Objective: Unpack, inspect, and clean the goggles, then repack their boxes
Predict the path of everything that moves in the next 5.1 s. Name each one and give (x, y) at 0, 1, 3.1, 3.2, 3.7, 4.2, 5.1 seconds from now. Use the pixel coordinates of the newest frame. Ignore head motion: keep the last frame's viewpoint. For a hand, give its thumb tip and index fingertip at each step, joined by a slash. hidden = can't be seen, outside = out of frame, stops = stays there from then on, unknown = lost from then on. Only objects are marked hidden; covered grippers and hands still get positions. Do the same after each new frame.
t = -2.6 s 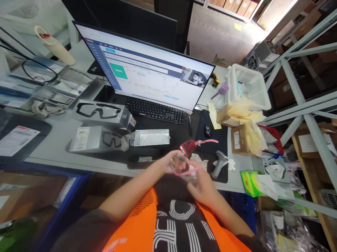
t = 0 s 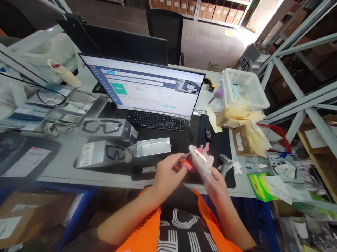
white cleaning cloth: (202, 162) (198, 160) (194, 161) (194, 161) (193, 162) (195, 160) (198, 166)
left hand: (183, 165)/(187, 157) (176, 162)/(181, 153) (181, 167)/(185, 157) stops
right hand: (209, 176)/(203, 177) (199, 156)/(202, 155) (195, 156)/(195, 158) (198, 154)/(198, 158) (195, 166)/(194, 159) (197, 157)/(195, 157) (202, 166)/(199, 162)

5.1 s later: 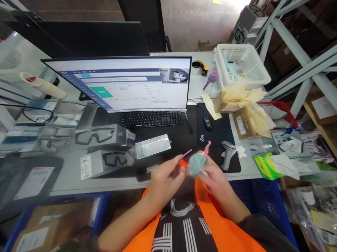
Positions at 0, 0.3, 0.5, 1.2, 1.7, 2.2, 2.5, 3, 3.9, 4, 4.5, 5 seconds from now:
pink goggles with red mirrored lens: (190, 162) (190, 160) (190, 160) (189, 159) (188, 157) (182, 156) (179, 159) (173, 160) (177, 154) stops
white cleaning cloth: (196, 164) (194, 170) (205, 164) (195, 171) (200, 163) (194, 172) (209, 161) (189, 167) (184, 164) (180, 167) (186, 158) (184, 159)
left hand: (181, 167)/(183, 157) (179, 166)/(182, 156) (179, 167)/(182, 156) (177, 165)/(180, 155) (177, 164)/(181, 155) (170, 161)/(174, 152) (165, 162)/(170, 152) (162, 164)/(167, 153) (168, 162)/(170, 152) stops
right hand: (200, 165)/(197, 158) (191, 174)/(195, 168) (208, 165)/(208, 161) (197, 174)/(202, 174) (203, 164)/(208, 164) (198, 175)/(196, 177) (211, 165)/(213, 163) (195, 170)/(198, 167) (185, 154)/(190, 155) (179, 160)/(183, 159) (187, 147)/(191, 148) (184, 150)/(189, 151)

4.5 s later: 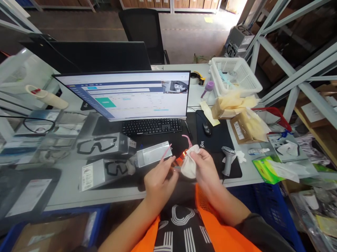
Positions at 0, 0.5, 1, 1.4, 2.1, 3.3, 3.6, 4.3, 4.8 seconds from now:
pink goggles with red mirrored lens: (182, 158) (181, 158) (180, 158) (179, 160) (172, 171) hidden hidden (177, 183) (174, 181)
white cleaning cloth: (190, 163) (188, 164) (180, 176) (193, 158) (201, 172) (168, 186) (174, 182) (198, 164) (203, 169)
left hand: (173, 168)/(176, 159) (172, 169)/(174, 158) (172, 168)/(172, 157) (170, 168)/(173, 157) (158, 172)/(167, 160) (167, 182)/(166, 184) (174, 180)/(171, 182) (160, 176)/(168, 170) (159, 173)/(167, 169)
right hand: (191, 153)/(194, 154) (188, 155)/(192, 157) (177, 173)/(180, 170) (191, 151)/(194, 150) (211, 169)/(213, 170) (187, 196)/(179, 197) (173, 189)/(179, 187) (206, 158)/(203, 157) (209, 172)/(207, 164)

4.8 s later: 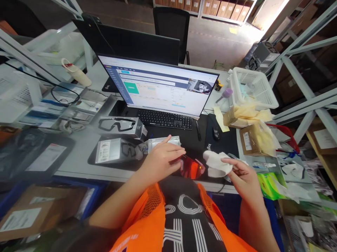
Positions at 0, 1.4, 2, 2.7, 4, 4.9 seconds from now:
pink goggles with red mirrored lens: (191, 168) (189, 151) (199, 158) (194, 153) (187, 153) (190, 158)
white cleaning cloth: (217, 164) (192, 168) (206, 167) (187, 160) (193, 149) (196, 144)
left hand: (178, 158)/(186, 156) (186, 171)/(189, 154) (177, 176)/(195, 170) (183, 160)/(185, 160) (182, 160)/(183, 160) (185, 161)/(187, 162)
right hand: (223, 167)/(221, 161) (191, 173)/(199, 177) (205, 162)/(218, 163) (184, 168)/(198, 171) (196, 150)/(202, 156) (199, 163)/(194, 152)

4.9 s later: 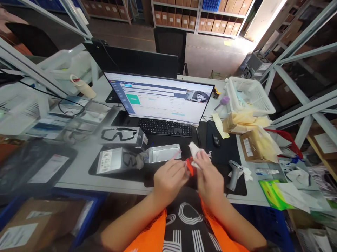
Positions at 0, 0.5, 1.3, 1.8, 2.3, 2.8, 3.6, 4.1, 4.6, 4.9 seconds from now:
pink goggles with red mirrored lens: (190, 166) (183, 160) (195, 159) (199, 163) (199, 163) (203, 167) (199, 164) (201, 169) (202, 168) (198, 165)
white cleaning cloth: (195, 152) (190, 152) (194, 160) (196, 166) (200, 163) (200, 163) (200, 164) (202, 165) (205, 163) (201, 170)
left hand: (185, 170)/(187, 171) (181, 169)/(183, 171) (194, 170)/(190, 172) (192, 173)/(193, 176) (192, 174)/(194, 177) (197, 177)/(199, 179) (193, 174)/(194, 177) (195, 174)/(196, 177) (195, 174)/(197, 178) (192, 173)/(193, 178)
right hand: (199, 172)/(193, 160) (191, 168)/(186, 152) (201, 164)/(198, 158) (192, 171)/(194, 172) (198, 163)/(207, 165) unknown

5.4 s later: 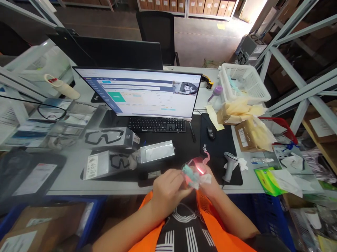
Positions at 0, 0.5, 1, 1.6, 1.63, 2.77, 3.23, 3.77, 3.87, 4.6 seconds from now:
pink goggles with red mirrored lens: (194, 169) (200, 175) (199, 172) (200, 172) (200, 172) (191, 168) (190, 166) (190, 176) (186, 172) (181, 179)
white cleaning cloth: (195, 177) (202, 184) (202, 171) (206, 166) (206, 168) (195, 165) (199, 166) (190, 170) (189, 170) (223, 144)
left hand: (189, 181)/(183, 188) (201, 190)/(189, 188) (194, 183)/(189, 185) (194, 184)/(191, 183) (193, 183)/(191, 183) (185, 177)/(183, 180) (185, 177)/(181, 181) (187, 186)/(181, 189) (182, 182)/(178, 184) (169, 184)/(165, 187)
right hand: (188, 181)/(196, 181) (199, 185)/(205, 181) (200, 172)/(204, 167) (205, 171)/(212, 168) (205, 172)/(211, 169) (194, 166)/(200, 168) (195, 166)/(203, 169) unknown

